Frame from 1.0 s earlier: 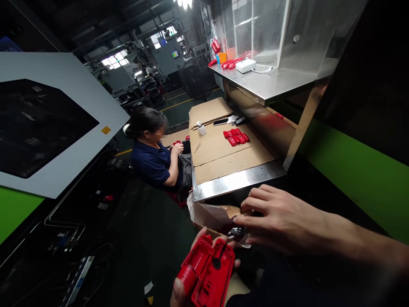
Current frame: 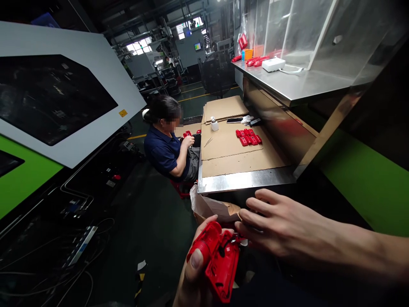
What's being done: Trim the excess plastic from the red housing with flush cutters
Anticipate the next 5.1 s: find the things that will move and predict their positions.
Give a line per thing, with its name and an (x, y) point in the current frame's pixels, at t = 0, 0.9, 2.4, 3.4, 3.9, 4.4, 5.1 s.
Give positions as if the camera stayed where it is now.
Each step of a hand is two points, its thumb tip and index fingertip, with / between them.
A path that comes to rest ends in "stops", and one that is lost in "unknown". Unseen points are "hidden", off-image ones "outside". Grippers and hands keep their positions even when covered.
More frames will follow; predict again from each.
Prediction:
red plastic housing: (215, 258) (219, 250) (231, 259) (218, 257) (214, 257) (200, 248) (208, 251)
flush cutters: (239, 236) (235, 231) (247, 240) (262, 247) (288, 272) (322, 233) (242, 224)
left hand: (194, 241)/(215, 218) (204, 234)/(216, 213) (217, 236)/(234, 221) unknown
right hand: (244, 234)/(239, 226) (241, 235)/(237, 223) (250, 243)/(250, 241) (251, 251)/(249, 251) (264, 262)/(267, 264) (306, 232)/(312, 226) (225, 268)/(212, 254)

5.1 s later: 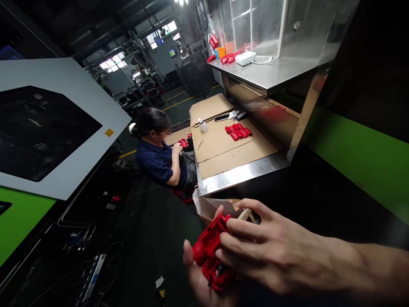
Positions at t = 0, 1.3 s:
red plastic housing: (215, 252) (227, 242)
left hand: (192, 237)/(231, 220) (214, 224)/(236, 224)
right hand: (234, 263)/(220, 253) (237, 254)/(242, 257)

